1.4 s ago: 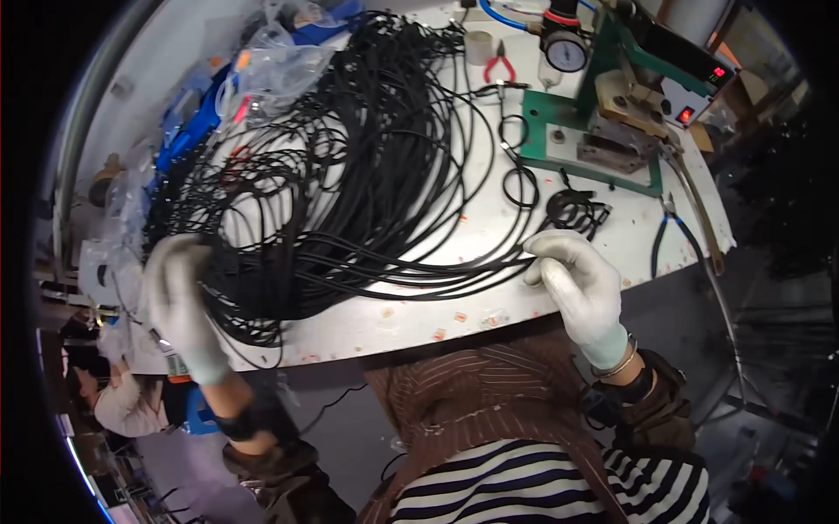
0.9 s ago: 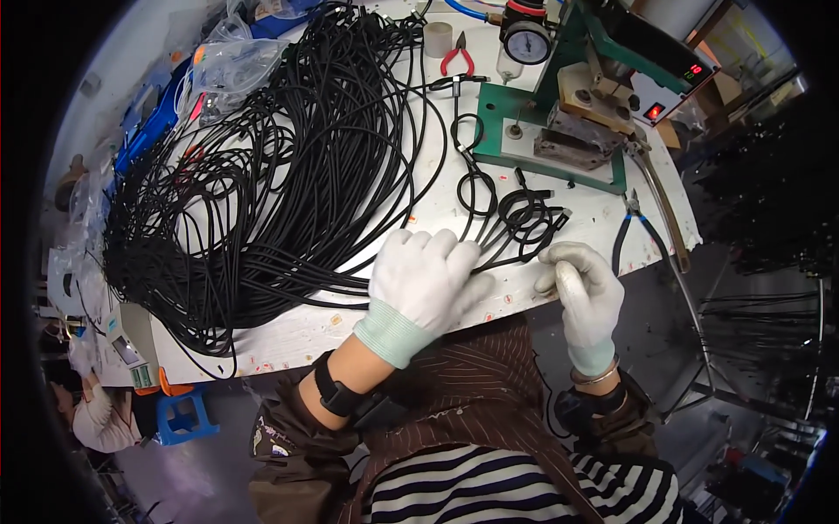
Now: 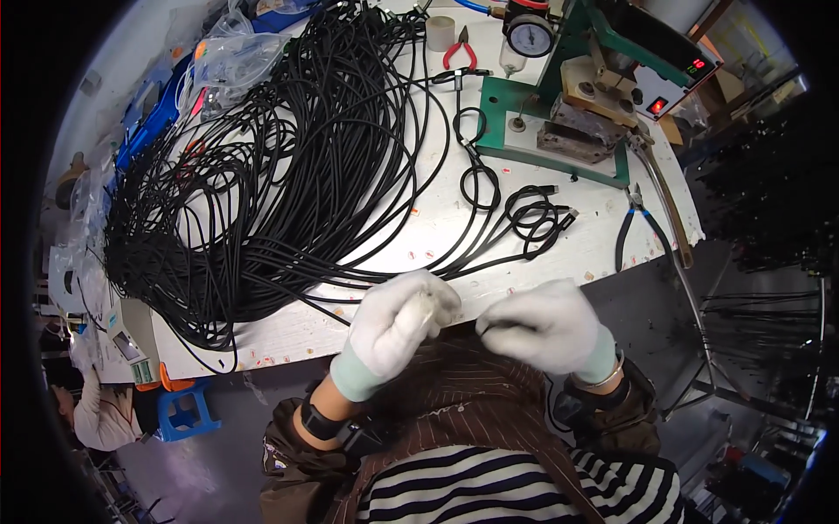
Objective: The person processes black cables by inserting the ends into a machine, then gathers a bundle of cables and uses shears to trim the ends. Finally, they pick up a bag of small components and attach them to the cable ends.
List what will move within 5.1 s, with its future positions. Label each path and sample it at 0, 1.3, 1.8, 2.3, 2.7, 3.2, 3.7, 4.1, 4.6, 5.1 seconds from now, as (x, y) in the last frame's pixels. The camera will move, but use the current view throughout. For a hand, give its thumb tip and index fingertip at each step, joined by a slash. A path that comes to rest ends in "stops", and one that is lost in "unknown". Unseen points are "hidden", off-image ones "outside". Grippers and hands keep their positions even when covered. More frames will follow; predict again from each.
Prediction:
black cable: (475, 324) (481, 300) (475, 326) (435, 321) (398, 303) (406, 317) (430, 305) (420, 319) (561, 284) (551, 278)
left hand: (458, 314)/(451, 313) (391, 297)/(383, 287) (369, 291)/(367, 278) (402, 314)/(413, 300) (386, 315)/(399, 307) (403, 361)/(381, 352) (421, 337)/(404, 348) (395, 323)/(365, 354) (469, 336)/(450, 323) (467, 319)/(453, 302)
right hand: (498, 310)/(489, 296) (471, 276)/(476, 280) (470, 279)/(474, 282) (425, 325)/(421, 302) (400, 319)/(399, 301) (425, 326)/(423, 316) (467, 288)/(461, 284) (476, 269)/(465, 263) (600, 203)/(599, 205) (581, 192)/(585, 194)

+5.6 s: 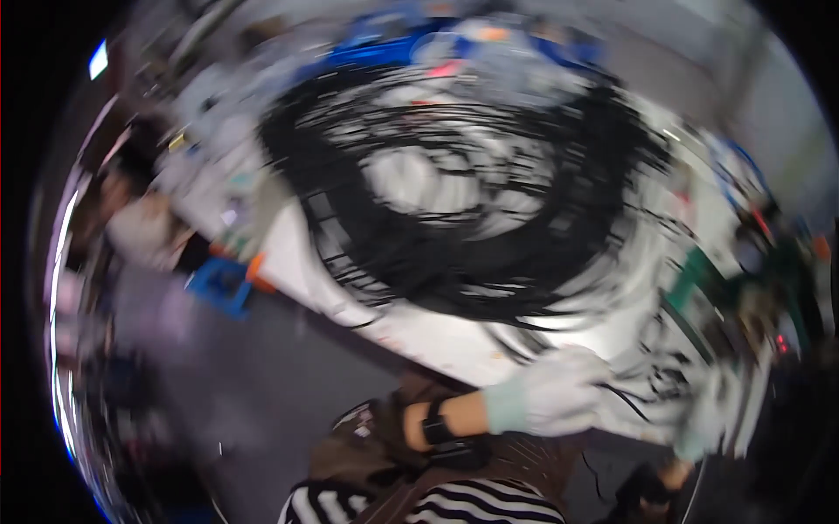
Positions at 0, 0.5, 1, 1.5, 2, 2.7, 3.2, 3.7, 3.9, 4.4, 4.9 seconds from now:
black cable: (632, 409) (643, 411) (644, 419) (646, 424) (652, 426) (648, 429) (597, 432) hidden hidden hidden hidden
black cable: (669, 404) (669, 404) (669, 404) (669, 404) (669, 404) (669, 404) (669, 404) (669, 404) (669, 404) (669, 404) (649, 353)
left hand: (591, 418)/(593, 401) (605, 417)/(597, 408) (604, 416)/(594, 410) (606, 416)/(596, 410) (605, 413)/(597, 407) (620, 417)/(631, 403) (606, 356)/(617, 368) (296, 101)/(301, 80) (554, 338)/(562, 307) (606, 382)/(604, 378) (635, 372)/(637, 364)
right hand: (715, 377)/(721, 370) (733, 362)/(723, 370) (735, 369)/(721, 377) (732, 365)/(720, 377) (729, 359)/(722, 361) (641, 447)/(653, 426) (591, 451)/(581, 444) (624, 413)/(620, 402) (622, 422)/(614, 415) (625, 429)/(617, 422) (655, 432)/(647, 416)

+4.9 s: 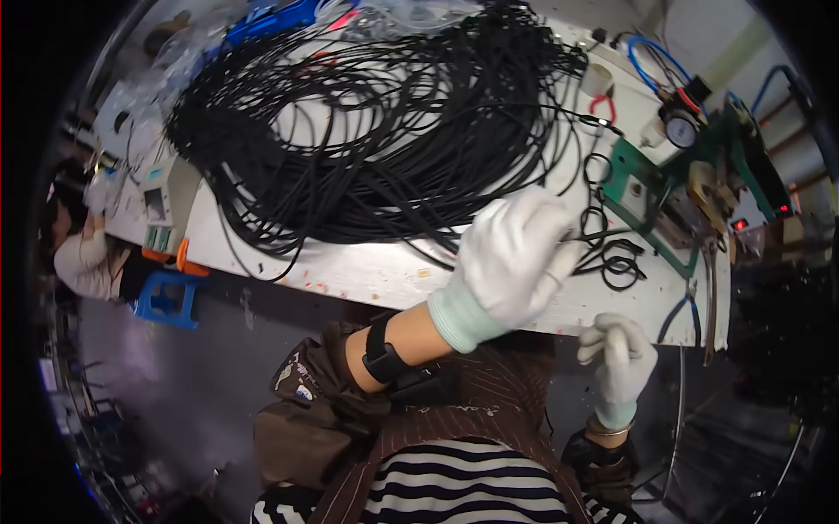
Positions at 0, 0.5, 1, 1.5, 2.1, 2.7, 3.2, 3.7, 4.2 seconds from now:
black cable: (577, 236) (569, 304) (510, 330) (540, 293) (638, 365) (617, 323) (599, 312) (571, 314) (569, 318)
left hand: (566, 258)/(565, 248) (530, 326)/(535, 305) (498, 326)/(475, 325) (520, 321)/(481, 324) (571, 383)/(540, 364) (532, 335)/(548, 313) (535, 322)/(545, 305) (509, 293)/(513, 280) (508, 294)/(513, 284)
right hand: (612, 327)/(599, 312) (607, 278)/(601, 258) (531, 331)/(523, 314) (586, 281)/(562, 254) (698, 315)/(691, 293) (666, 260)/(668, 262) (675, 250)/(673, 251) (677, 241)/(670, 250) (680, 240)/(668, 251)

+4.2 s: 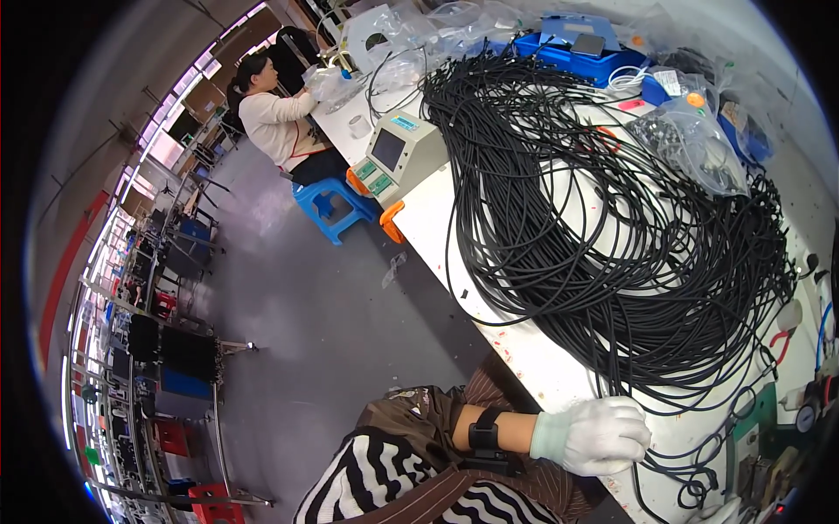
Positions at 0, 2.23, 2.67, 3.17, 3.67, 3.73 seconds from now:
black cable: (687, 489) (687, 489) (701, 432) (685, 469) (651, 471) (651, 472)
left hand: (627, 460)/(635, 455) (631, 467)/(653, 452) (672, 446)/(680, 433) (628, 494)/(635, 474) (613, 489)/(611, 475) (611, 495)/(609, 478)
right hand: (744, 495)/(732, 496) (668, 513)/(668, 504) (671, 510)/(673, 492) (672, 484)/(694, 474) (660, 475)/(669, 459) (668, 471)/(674, 454)

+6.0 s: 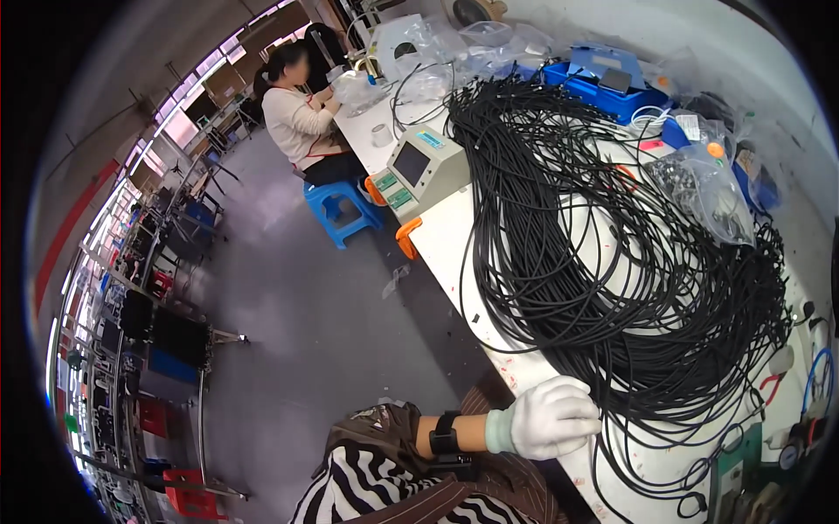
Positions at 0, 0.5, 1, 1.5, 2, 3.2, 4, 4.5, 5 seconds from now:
black cable: (600, 493) (597, 476) (598, 480) (622, 481) (632, 503) hidden hidden hidden hidden
black cable: (691, 504) (691, 504) (691, 504) (691, 504) (691, 504) (691, 504) (699, 480) (620, 512) (597, 512)
left hand: (584, 434)/(597, 423) (588, 432)/(601, 424) (587, 431)/(600, 423) (590, 431)/(604, 419) (565, 433)/(586, 422) (549, 119)/(581, 119) (650, 477)/(651, 474) (611, 518)/(623, 503) (581, 515)/(590, 508)
right hand: outside outside outside outside outside (631, 493)/(635, 479) (657, 521)/(658, 509) (608, 513)/(616, 503) (617, 520)/(625, 512)

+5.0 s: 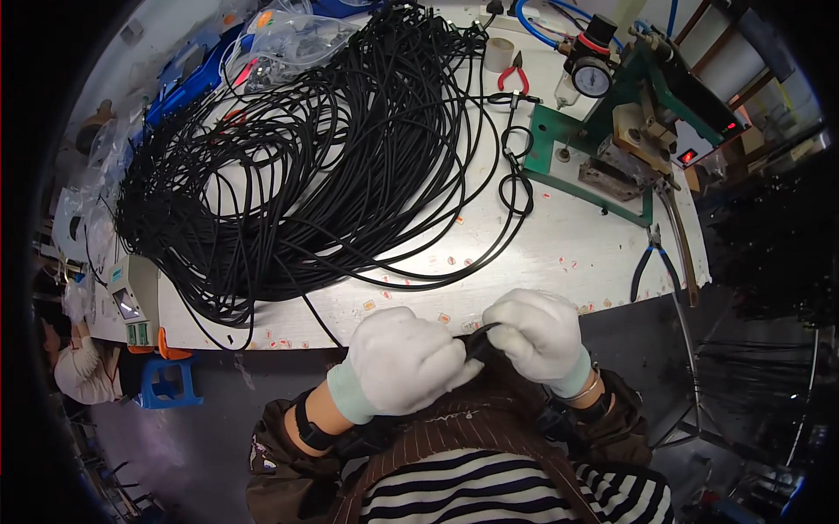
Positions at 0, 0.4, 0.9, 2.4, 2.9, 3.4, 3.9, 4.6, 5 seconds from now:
black cable: (477, 341) (520, 361) (531, 282) (532, 260) (515, 260) (530, 255) (525, 253) (519, 250) (467, 315)
left hand: (461, 362)/(451, 354) (488, 366)/(497, 332) (436, 327)/(439, 291) (392, 303)/(400, 291) (359, 318)/(374, 303) (358, 327)/(373, 311) (361, 317)/(374, 306) (366, 301)/(379, 267) (406, 333)/(418, 312)
right hand: (490, 330)/(489, 315) (498, 338)/(496, 342) (594, 235)/(600, 251) (619, 212)/(615, 222) (610, 212)/(607, 213) (613, 203)/(605, 226) (599, 202)/(592, 226) (594, 206)/(594, 226) (446, 348)/(456, 339)

